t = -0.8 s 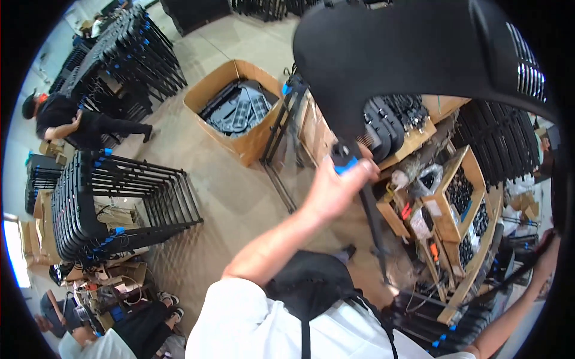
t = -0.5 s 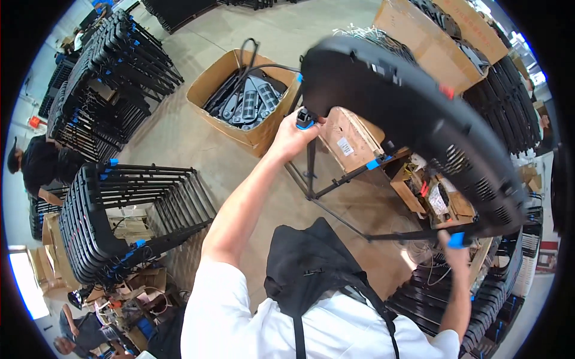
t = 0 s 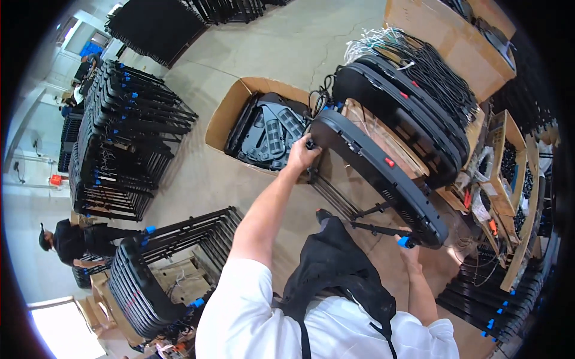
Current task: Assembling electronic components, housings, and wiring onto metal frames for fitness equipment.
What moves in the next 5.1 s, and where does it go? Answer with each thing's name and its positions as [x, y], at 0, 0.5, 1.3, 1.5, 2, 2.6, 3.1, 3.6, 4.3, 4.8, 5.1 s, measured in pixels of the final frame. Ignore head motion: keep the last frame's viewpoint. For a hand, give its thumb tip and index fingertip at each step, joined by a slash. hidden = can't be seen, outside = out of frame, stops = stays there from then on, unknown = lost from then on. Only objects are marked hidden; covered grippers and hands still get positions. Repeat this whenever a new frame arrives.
black treadmill frame with console: [377, 175] [380, 112] [343, 98] [343, 98] [343, 98] [343, 98] [343, 98] [343, 98] [343, 98] [401, 155] [392, 162]
nested stack of black treadmill frames: [409, 112] [409, 112] [409, 112] [409, 112] [409, 112] [409, 112] [409, 112] [409, 112] [409, 112] [413, 127] [413, 129]
open cardboard box of black plastic panels: [265, 130] [265, 130] [278, 119] [292, 91] [309, 59] [328, 61] [350, 49] stops
left hand: [319, 149]/[311, 135] [325, 140]/[322, 129] [228, 136]/[228, 135] [251, 94]/[250, 92] [283, 61]/[275, 64] [299, 56]/[298, 54] [341, 38]/[341, 40] [238, 73]/[235, 76] [317, 127]/[322, 136] [320, 113]/[325, 128] [314, 114]/[320, 129]
right hand: [396, 238]/[400, 231] [409, 250]/[412, 251] [287, 189]/[291, 194] [274, 186]/[277, 192] [325, 91]/[328, 103] [329, 111]/[325, 116] [337, 90]/[333, 94] [264, 116]/[260, 119] [334, 223]/[332, 226] [431, 225]/[422, 225] [420, 220]/[411, 218]

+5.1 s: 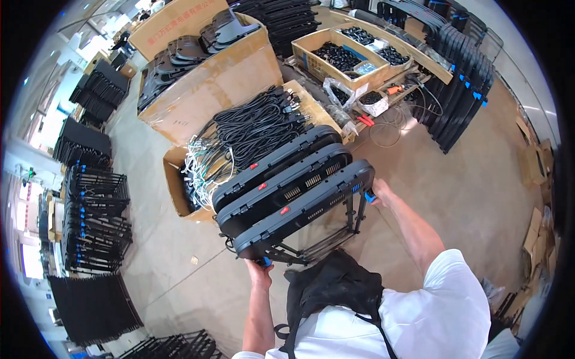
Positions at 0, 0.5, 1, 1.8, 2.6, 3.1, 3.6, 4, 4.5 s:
black treadmill frame with console: [305, 211] [298, 209] [294, 204] [207, 316] [110, 262] [87, 196] [83, 152] [80, 146] [79, 152]
nested stack of black treadmill frames: [281, 180] [280, 177] [274, 171] [203, 272] [114, 252] [93, 186] [87, 145] [82, 143] [83, 158]
left hand: [242, 253]/[256, 251] [248, 234]/[260, 231] [242, 222]/[258, 226] [188, 294]/[201, 295] [124, 295]/[131, 292] [87, 224]/[93, 220] [82, 179]/[87, 175] [80, 170]/[83, 166] [81, 175]/[84, 173]

